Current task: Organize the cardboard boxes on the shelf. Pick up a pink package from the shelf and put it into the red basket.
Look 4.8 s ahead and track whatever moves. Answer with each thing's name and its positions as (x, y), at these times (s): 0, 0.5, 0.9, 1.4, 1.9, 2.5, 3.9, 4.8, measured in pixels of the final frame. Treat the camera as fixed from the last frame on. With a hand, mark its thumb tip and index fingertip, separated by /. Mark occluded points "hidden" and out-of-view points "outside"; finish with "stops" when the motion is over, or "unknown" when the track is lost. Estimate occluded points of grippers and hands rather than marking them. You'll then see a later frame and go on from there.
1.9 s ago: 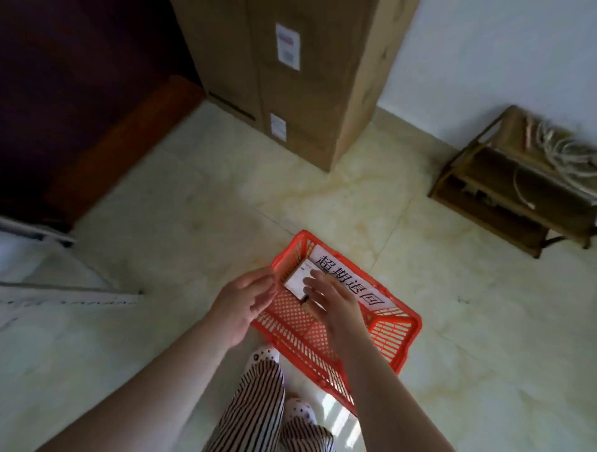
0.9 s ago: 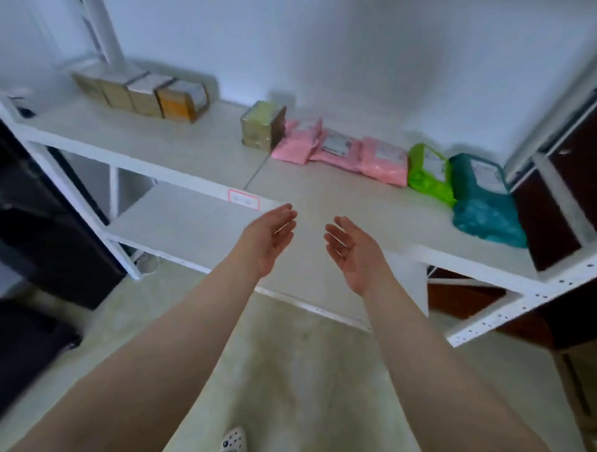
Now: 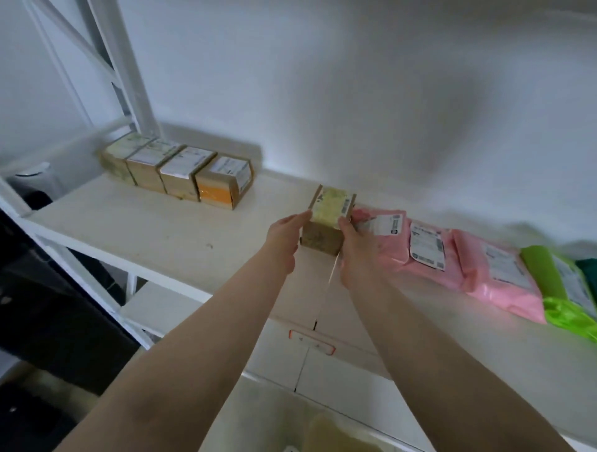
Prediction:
cardboard box with yellow tape: (327, 219) (326, 212) (285, 175) (281, 172) (280, 179) (272, 195) (259, 193) (259, 193)
pink package with yellow-cornered label: (382, 235) (382, 235) (382, 235) (382, 235) (382, 235) (382, 235) (382, 235) (336, 199)
left hand: (314, 210)/(308, 218) (303, 206)/(300, 206) (247, 182)/(252, 171) (240, 176)/(243, 163) (243, 171)/(238, 160) (211, 157)/(204, 144) (286, 173)/(292, 161) (328, 201)/(329, 210)
right hand: (337, 212)/(341, 217) (327, 215)/(331, 216) (269, 182)/(286, 184) (260, 183)/(277, 178) (266, 180)/(277, 184) (257, 174)/(276, 191) (381, 199)/(411, 199) (337, 216)/(346, 223)

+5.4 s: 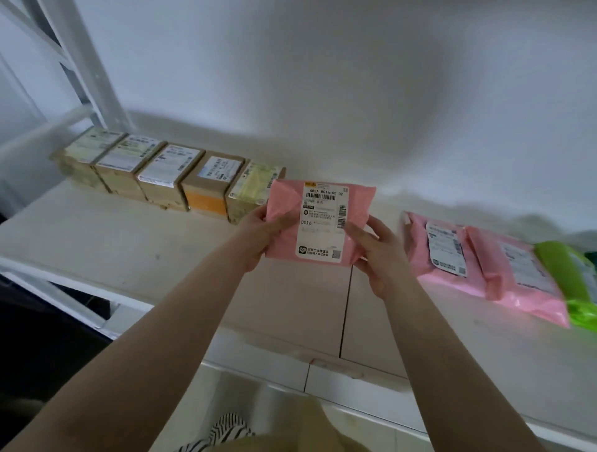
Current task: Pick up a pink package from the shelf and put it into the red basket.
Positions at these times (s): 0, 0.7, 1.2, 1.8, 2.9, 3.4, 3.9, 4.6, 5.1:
pink package with yellow-cornered label: (319, 222) (316, 216) (355, 229) outside hidden hidden outside outside outside
left hand: (302, 215)/(293, 210) (297, 207)/(292, 201) (338, 223)/(333, 226) outside/(493, 446) unknown
right hand: (346, 228)/(352, 215) (340, 227)/(342, 217) (369, 245)/(378, 239) outside unknown

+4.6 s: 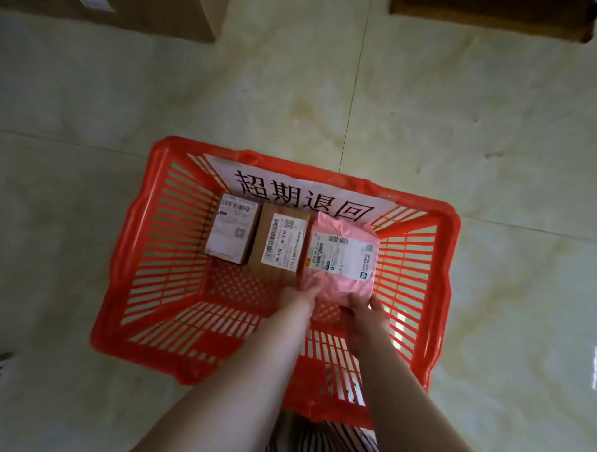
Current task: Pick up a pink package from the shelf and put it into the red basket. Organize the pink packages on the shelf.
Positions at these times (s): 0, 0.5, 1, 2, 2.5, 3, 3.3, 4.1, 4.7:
pink package with yellow-cornered label: (340, 260) (338, 261) (364, 285) hidden hidden hidden hidden hidden hidden
left hand: (326, 276)/(314, 291) (327, 276)/(320, 291) (165, 341)/(183, 361) unknown
right hand: (347, 299)/(352, 291) (345, 280)/(339, 296) (344, 293)/(316, 294) unknown

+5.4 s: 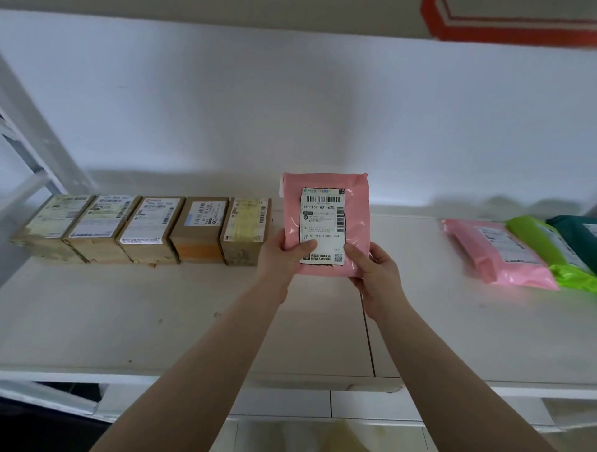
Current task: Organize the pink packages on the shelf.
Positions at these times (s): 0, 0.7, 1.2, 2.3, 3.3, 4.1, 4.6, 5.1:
pink package with dark-edged label: (325, 224) (307, 243) (306, 245) (298, 244) stops
pink package with white label: (500, 253) (500, 253) (500, 253) (499, 252) (385, 218) (349, 224) (350, 222) (363, 220)
left hand: (315, 246)/(305, 234) (297, 259)/(308, 272) (311, 256)/(332, 277) (504, 254)/(502, 269) (399, 239)/(385, 240) (344, 242)/(336, 237) (342, 238)/(338, 233) (354, 234)/(349, 231)
right hand: (346, 248)/(348, 241) (326, 249)/(329, 252) (335, 242)/(338, 256) (523, 266)/(519, 278) (439, 242)/(432, 241) (378, 249)/(373, 238) (376, 245)/(372, 234) (391, 241)/(385, 233)

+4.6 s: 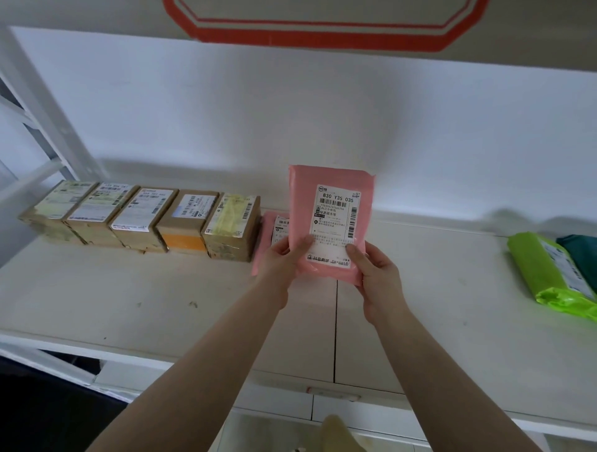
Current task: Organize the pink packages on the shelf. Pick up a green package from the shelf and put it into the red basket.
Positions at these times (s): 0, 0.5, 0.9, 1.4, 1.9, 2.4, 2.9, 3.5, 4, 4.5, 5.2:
pink package with white label: (330, 224) (344, 223) (366, 231) (362, 249) (356, 249) (358, 249) stops
lime green package: (554, 273) (554, 273) (554, 273) (554, 273) (554, 273) (554, 273) (554, 273) (554, 273) (554, 274) (548, 270) (495, 264)
left hand: (314, 239)/(312, 234) (326, 236)/(323, 233) (339, 236)/(325, 229) (335, 253)/(311, 228) (338, 254)/(323, 243) (345, 249)/(332, 233) (371, 242)/(363, 225) (552, 288)/(512, 273) (571, 276)/(517, 273) (561, 275)/(545, 284) (498, 278)/(490, 273)
right hand: (348, 249)/(347, 238) (363, 247)/(360, 238) (391, 244)/(387, 246) (385, 253)/(381, 261) (383, 250)/(379, 267) (390, 251)/(388, 263) (410, 258)/(411, 268) (582, 299)/(566, 319) outside/(584, 308) outside/(573, 301) (540, 281)/(532, 276)

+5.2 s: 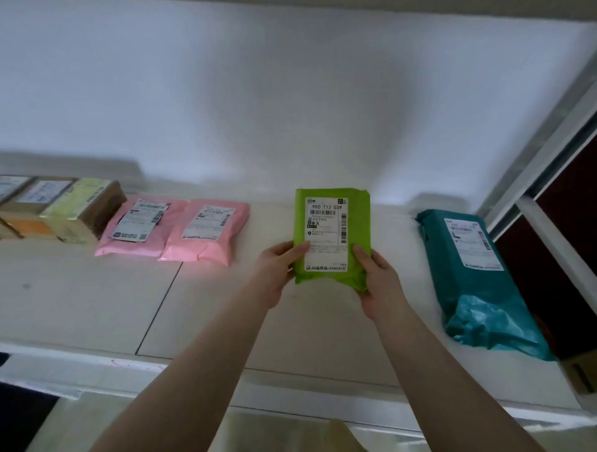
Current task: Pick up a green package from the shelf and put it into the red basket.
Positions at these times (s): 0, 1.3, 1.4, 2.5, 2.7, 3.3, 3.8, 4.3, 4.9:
lime green package: (332, 238) (298, 233) (304, 234) outside hidden hidden hidden outside outside
left hand: (308, 249)/(309, 245) (269, 243)/(270, 240) (273, 243)/(275, 240) outside unknown
right hand: (350, 250)/(348, 246) (313, 247)/(312, 243) (318, 250)/(316, 246) outside unknown

